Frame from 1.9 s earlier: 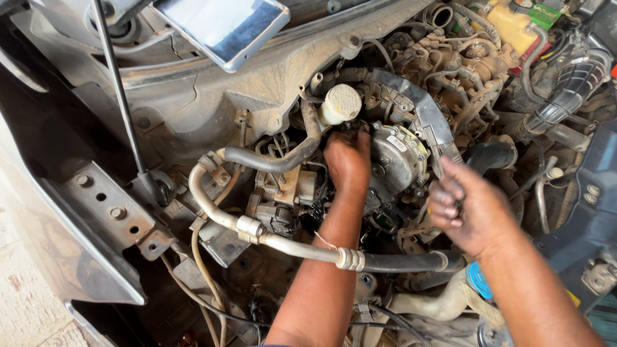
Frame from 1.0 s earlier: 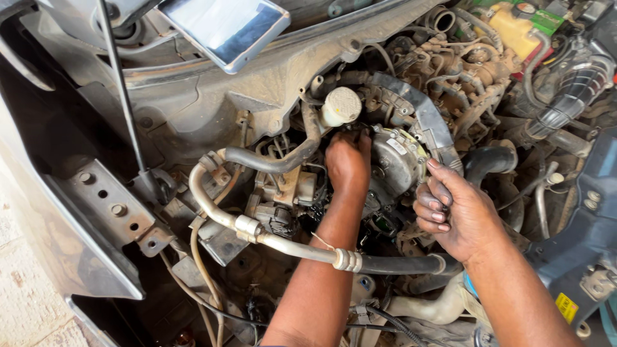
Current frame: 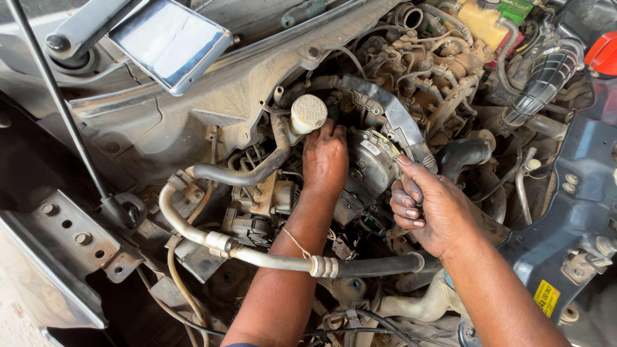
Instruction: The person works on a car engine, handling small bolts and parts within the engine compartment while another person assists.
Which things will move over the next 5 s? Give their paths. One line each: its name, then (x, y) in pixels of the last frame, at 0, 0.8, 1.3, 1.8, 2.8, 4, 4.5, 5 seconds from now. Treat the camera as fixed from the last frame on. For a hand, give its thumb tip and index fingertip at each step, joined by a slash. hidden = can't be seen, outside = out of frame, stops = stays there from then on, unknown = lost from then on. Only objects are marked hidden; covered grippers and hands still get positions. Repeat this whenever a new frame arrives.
bunch of small metal bolts: hidden hidden hidden hidden hidden (425, 194) (428, 192) (438, 183)
left hand: (335, 142)/(338, 127) (339, 144)/(336, 141) (332, 141)/(332, 130) (331, 141)/(333, 136) (331, 144)/(331, 141) stops
right hand: (407, 160)/(423, 195) (416, 158)/(434, 195) (424, 159)/(439, 193) (421, 158)/(435, 193) (418, 165)/(432, 199) (431, 169)/(418, 175) (436, 167)/(424, 174) (447, 164)/(436, 163)

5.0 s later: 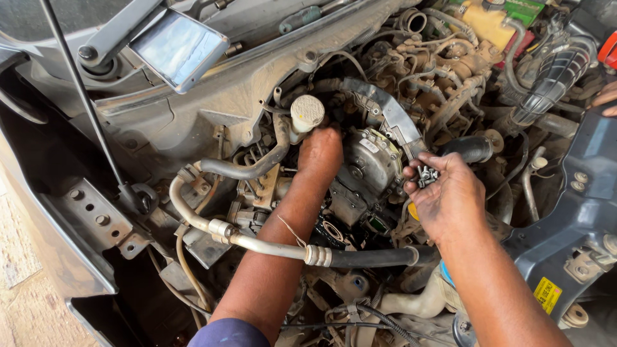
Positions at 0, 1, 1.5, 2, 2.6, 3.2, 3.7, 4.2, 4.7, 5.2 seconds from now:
bunch of small metal bolts: (426, 175) (424, 175) (413, 174) (415, 180) (410, 185) (439, 176) (465, 167) (451, 165) (448, 165) (443, 164)
small steel bolt: hidden hidden hidden (401, 164) (398, 173) (381, 184) (384, 186) stops
left hand: (329, 144)/(331, 144) (331, 142)/(335, 132) (330, 143)/(334, 132) (332, 145)/(334, 135) (359, 150)/(362, 140) (378, 189)/(377, 178) (378, 206)/(381, 209) (382, 190)/(387, 193) (385, 187)/(392, 191) (386, 184)/(391, 186)
right hand: (433, 157)/(425, 157) (436, 155)/(422, 157) (416, 169)/(410, 158) (409, 168)/(405, 159) (405, 165)/(399, 166) (386, 175)/(390, 186) (478, 127)/(459, 157) (464, 126)/(449, 154) (460, 126)/(444, 153) (454, 125)/(438, 153)

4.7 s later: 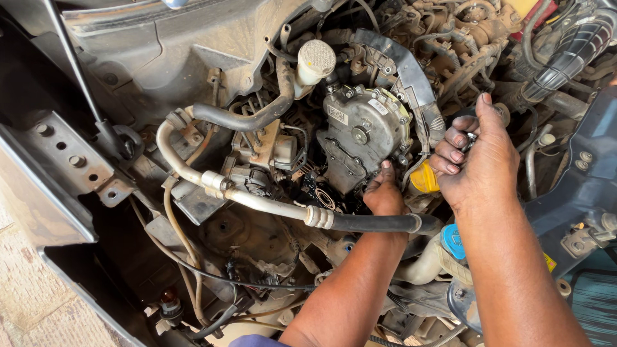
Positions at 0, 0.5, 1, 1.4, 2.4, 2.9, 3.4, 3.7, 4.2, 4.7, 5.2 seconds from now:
bunch of small metal bolts: (469, 140) (464, 139) (462, 138) (461, 139) (463, 140) (461, 142) (449, 146) (447, 141) (443, 143) stops
right hand: (490, 96)/(467, 126) (484, 94)/(460, 125) (484, 97)/(460, 128) (483, 95)/(458, 127) (484, 96)/(459, 129) (483, 96)/(459, 131) (472, 116)/(451, 123) (463, 124)/(444, 120) (460, 121)/(440, 119) stops

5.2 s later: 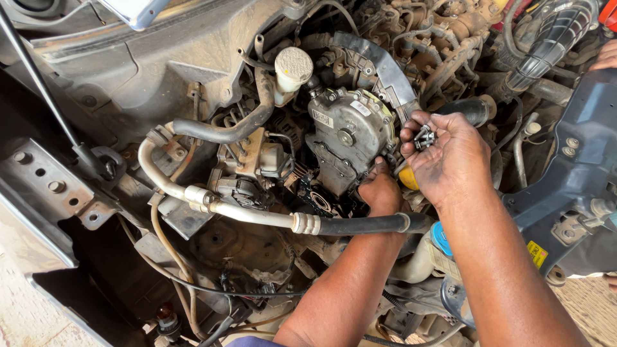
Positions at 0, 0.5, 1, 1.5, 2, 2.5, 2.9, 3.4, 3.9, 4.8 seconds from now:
bunch of small metal bolts: (424, 138) (422, 143) (420, 147) (409, 159) hidden hidden hidden hidden hidden hidden
small steel bolt: hidden hidden hidden hidden (376, 148) (367, 166) (363, 175) stops
left hand: (380, 160)/(387, 159) (381, 160)/(388, 161) (382, 159)/(386, 161) (370, 157)/(375, 158) (371, 157)/(371, 143) (364, 183)/(365, 183) (364, 178)/(361, 179) (365, 174)/(362, 175) (362, 172)/(368, 174) (363, 171)/(369, 177)
right hand: (440, 114)/(418, 114) (423, 127)/(415, 115) (413, 116)/(408, 117) (399, 122)/(399, 132) (379, 135)/(385, 148) (412, 104)/(408, 126) (402, 106)/(399, 127) (398, 107)/(394, 126) (393, 107)/(390, 127) (390, 108)/(386, 129)

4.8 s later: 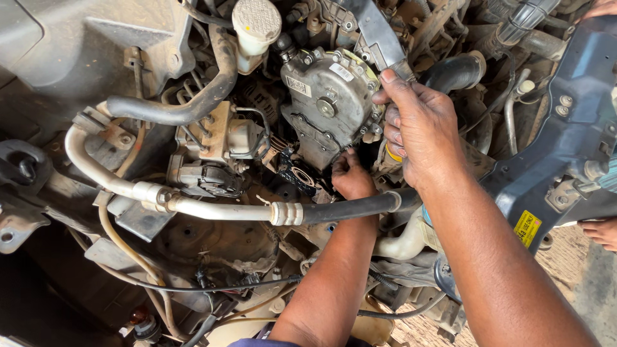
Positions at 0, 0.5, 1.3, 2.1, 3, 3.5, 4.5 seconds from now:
right hand: (389, 76)/(383, 103) (389, 77)/(382, 103) (387, 77)/(381, 103) (383, 78)/(376, 105) (372, 83)/(367, 112) (389, 105)/(382, 108) (388, 101)/(377, 102)

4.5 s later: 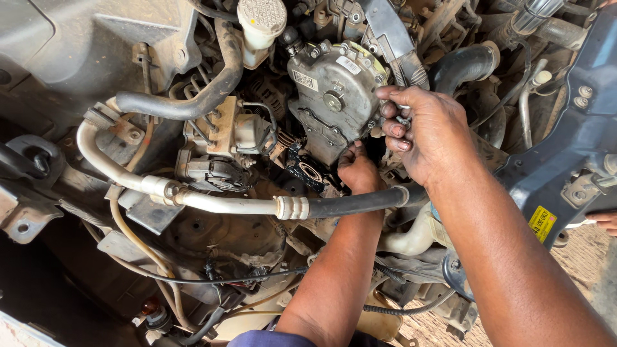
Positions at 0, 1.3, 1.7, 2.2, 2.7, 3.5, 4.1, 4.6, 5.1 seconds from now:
small steel bolt: hidden hidden hidden (365, 133) (337, 127) hidden hidden hidden hidden
left hand: (356, 141)/(362, 143) (358, 141)/(361, 143) (349, 143)/(350, 147) (370, 142)/(352, 125) (359, 141)/(332, 121) (348, 157)/(346, 157) stops
right hand: (396, 94)/(385, 95) (377, 97)/(382, 97) (366, 105)/(378, 104) (363, 120)/(369, 122) (346, 124)/(350, 124) (381, 121)/(392, 117) (394, 103)/(400, 99) (411, 79)/(419, 79) (405, 79)/(413, 83)

